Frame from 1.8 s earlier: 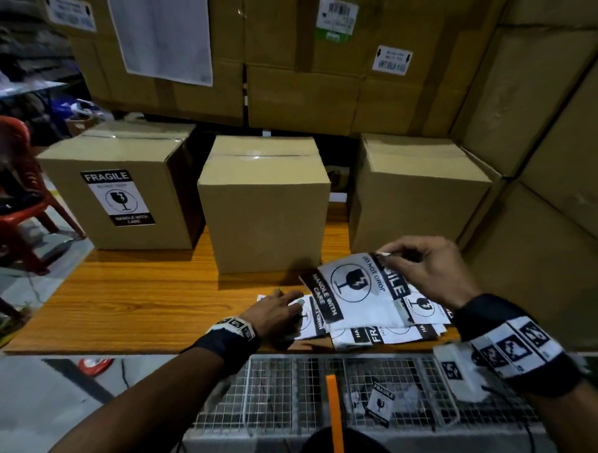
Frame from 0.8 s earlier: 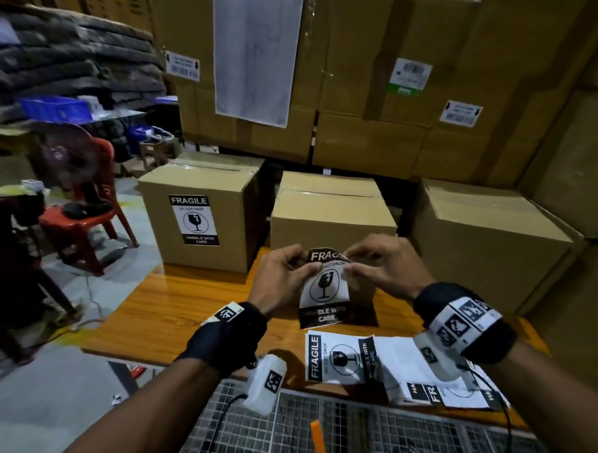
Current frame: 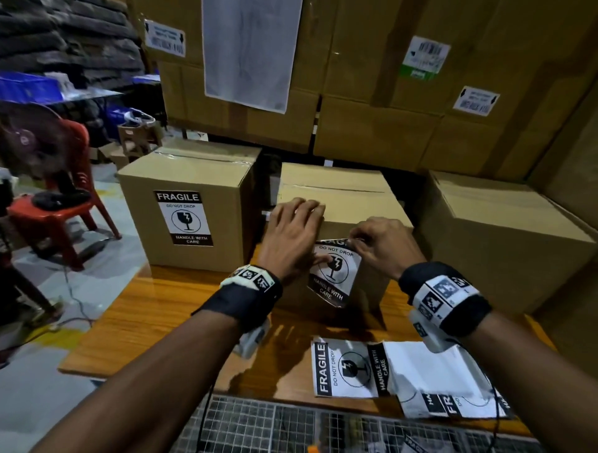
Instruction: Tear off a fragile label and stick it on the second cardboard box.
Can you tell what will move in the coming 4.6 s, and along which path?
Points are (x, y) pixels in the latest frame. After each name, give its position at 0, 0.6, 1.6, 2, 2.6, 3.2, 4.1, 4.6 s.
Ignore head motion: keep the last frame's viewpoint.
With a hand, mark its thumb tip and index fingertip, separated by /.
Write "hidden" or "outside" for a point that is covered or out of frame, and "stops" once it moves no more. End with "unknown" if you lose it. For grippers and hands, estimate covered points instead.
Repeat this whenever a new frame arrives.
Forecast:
black and white fragile label: (333, 271) (335, 266) (336, 264) (337, 255) (341, 248) (335, 256) stops
left hand: (331, 260)/(318, 206) (321, 236)/(317, 216) (333, 224)/(335, 203) (336, 221)/(337, 206) (334, 218)/(335, 210) (333, 221)/(335, 210) (329, 223)/(335, 210) (329, 227)/(335, 212)
right hand: (352, 240)/(352, 237) (367, 235)/(379, 222) (356, 243)/(357, 235) (347, 280)/(344, 264) (321, 261)/(324, 258) (318, 298)/(323, 300) (349, 283)/(346, 278) (368, 230)/(372, 219)

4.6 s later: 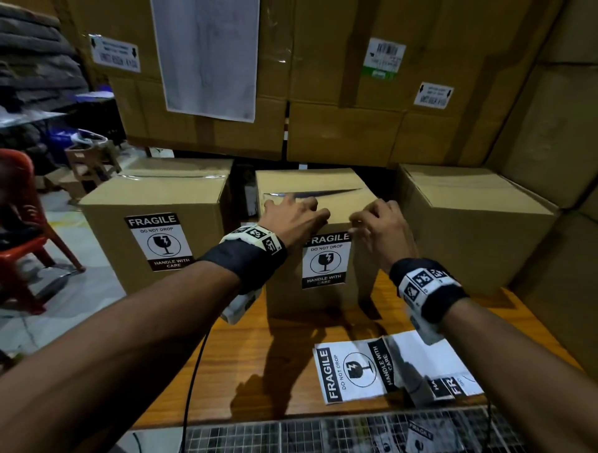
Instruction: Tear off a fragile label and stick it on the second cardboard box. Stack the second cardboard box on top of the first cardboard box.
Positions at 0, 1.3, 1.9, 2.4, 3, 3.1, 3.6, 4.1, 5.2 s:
black and white fragile label: (326, 260) (337, 196) (145, 119) (111, 112) (112, 110) (114, 109) (114, 109) (110, 109) (124, 120)
taped cardboard box: (320, 238) (332, 177) (161, 125) (139, 131) (140, 129) (142, 128) (147, 130) (140, 129) (168, 130)
left hand: (318, 232)/(320, 216) (284, 176)/(283, 121) (71, 94)/(42, 10) (56, 102)/(15, 16) (74, 138)/(42, 77) (75, 137)/(44, 77) (79, 134)/(61, 95) (70, 146)/(51, 95) (398, 238)/(391, 202)
right hand: (355, 230)/(357, 219) (391, 179)/(404, 131) (207, 95)/(221, 38) (164, 86)/(172, 26) (188, 123)/(184, 33) (189, 122)/(186, 34) (192, 127)/(201, 35) (192, 136)/(204, 63) (445, 198)/(444, 186)

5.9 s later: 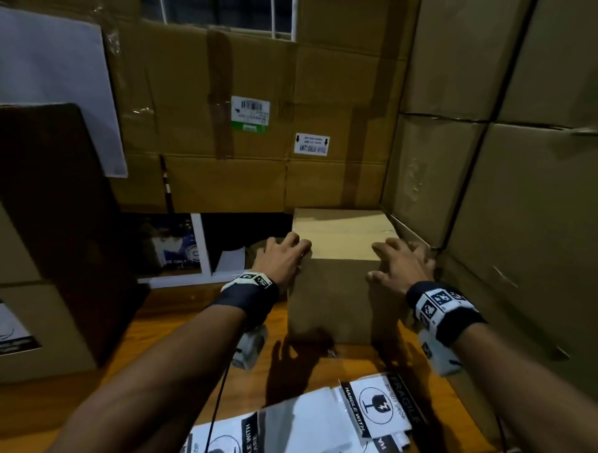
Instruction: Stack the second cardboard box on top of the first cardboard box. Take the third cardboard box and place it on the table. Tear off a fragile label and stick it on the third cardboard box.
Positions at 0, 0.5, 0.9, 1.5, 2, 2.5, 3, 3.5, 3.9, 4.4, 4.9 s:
taped cardboard box: (342, 276) (283, 292) (230, 307) (220, 307) stops
black and white fragile label: (381, 404) (381, 404) (381, 404) (381, 404) (366, 397) (398, 373) (414, 358) (426, 320) (410, 314) (303, 395) (265, 383)
left hand: (298, 267)/(306, 246) (247, 296)/(245, 265) (188, 317)/(184, 283) (264, 368)/(266, 335) (334, 438)/(343, 417) (348, 428)/(355, 416) (351, 433)/(355, 418) (348, 437)/(353, 420) (353, 411)/(344, 400) (295, 360)/(282, 376) (243, 360)/(241, 359)
right hand: (368, 273)/(374, 245) (314, 285)/(315, 259) (265, 300)/(266, 272) (324, 350)/(332, 353) (358, 406)/(373, 415) (413, 368)/(420, 375) (435, 353)/(441, 357) (453, 312)/(457, 316) (428, 319)/(433, 321) (324, 440)/(324, 436) outside

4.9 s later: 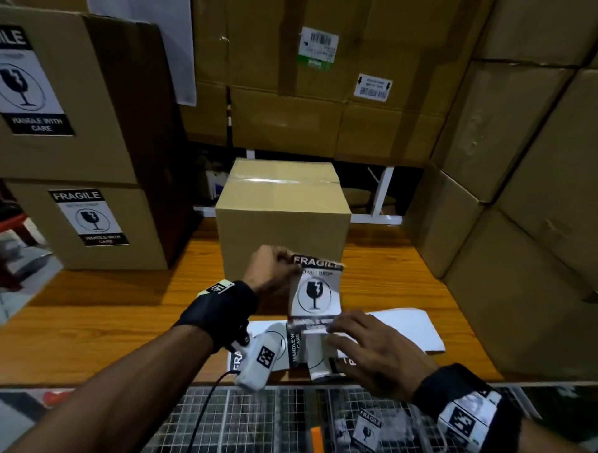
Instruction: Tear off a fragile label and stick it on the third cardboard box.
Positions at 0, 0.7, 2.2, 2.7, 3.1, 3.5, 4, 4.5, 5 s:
black and white fragile label: (316, 290) (273, 265) (275, 249) (277, 251) (278, 249) (277, 247) (281, 244) stops
left hand: (299, 269)/(298, 267) (257, 249)/(260, 231) (263, 218)/(260, 200) (264, 217)/(261, 197) (268, 226)/(264, 197) (265, 216)/(267, 193) (265, 217)/(268, 197) (263, 211)/(268, 196) (257, 214)/(268, 198)
right hand: (339, 366)/(333, 343) (303, 250)/(303, 246) (281, 230)/(295, 204) (308, 221)/(301, 206) (304, 226)/(302, 206) (297, 254)/(294, 239) (295, 280)/(289, 262) (272, 262)/(273, 251) (264, 279)/(263, 269)

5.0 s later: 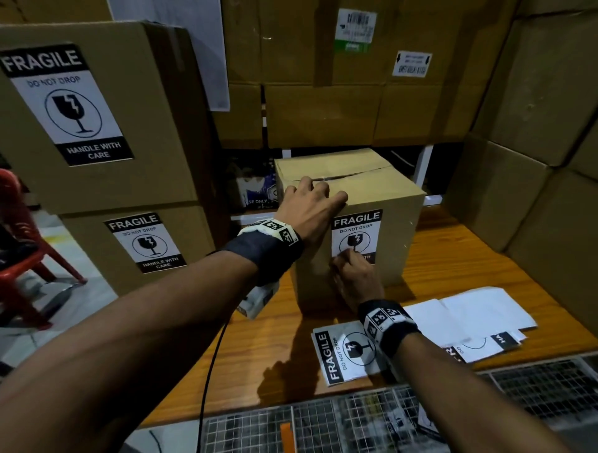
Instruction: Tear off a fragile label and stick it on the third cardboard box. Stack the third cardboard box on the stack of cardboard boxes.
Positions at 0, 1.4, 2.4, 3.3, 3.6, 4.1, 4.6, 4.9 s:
taped cardboard box: (350, 222) (350, 222) (381, 175) outside outside outside outside outside
black and white fragile label: (355, 240) (355, 240) (390, 187) outside outside outside outside outside
left hand: (329, 214)/(339, 195) (328, 220)/(339, 193) (341, 189)/(345, 130) unknown
right hand: (337, 281)/(336, 270) (383, 245)/(388, 238) (443, 172)/(459, 118) unknown

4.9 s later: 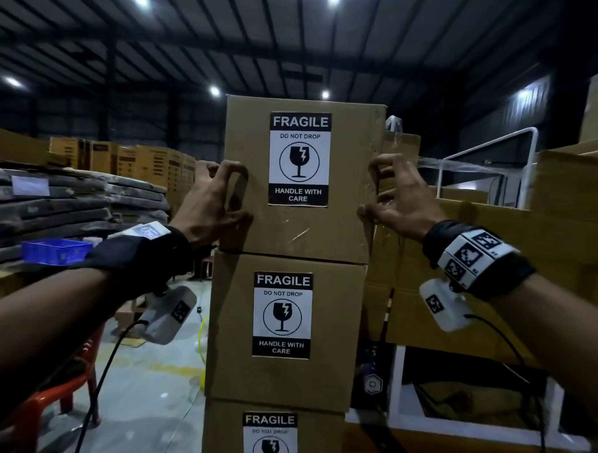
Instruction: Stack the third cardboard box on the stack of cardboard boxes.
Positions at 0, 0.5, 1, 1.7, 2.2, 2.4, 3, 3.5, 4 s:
left hand: (247, 216)/(242, 171) (242, 223)/(241, 186) (366, 297)/(365, 263) outside outside outside outside outside outside
right hand: (363, 209)/(374, 164) (358, 211)/(370, 179) (434, 285)/(433, 251) outside outside unknown

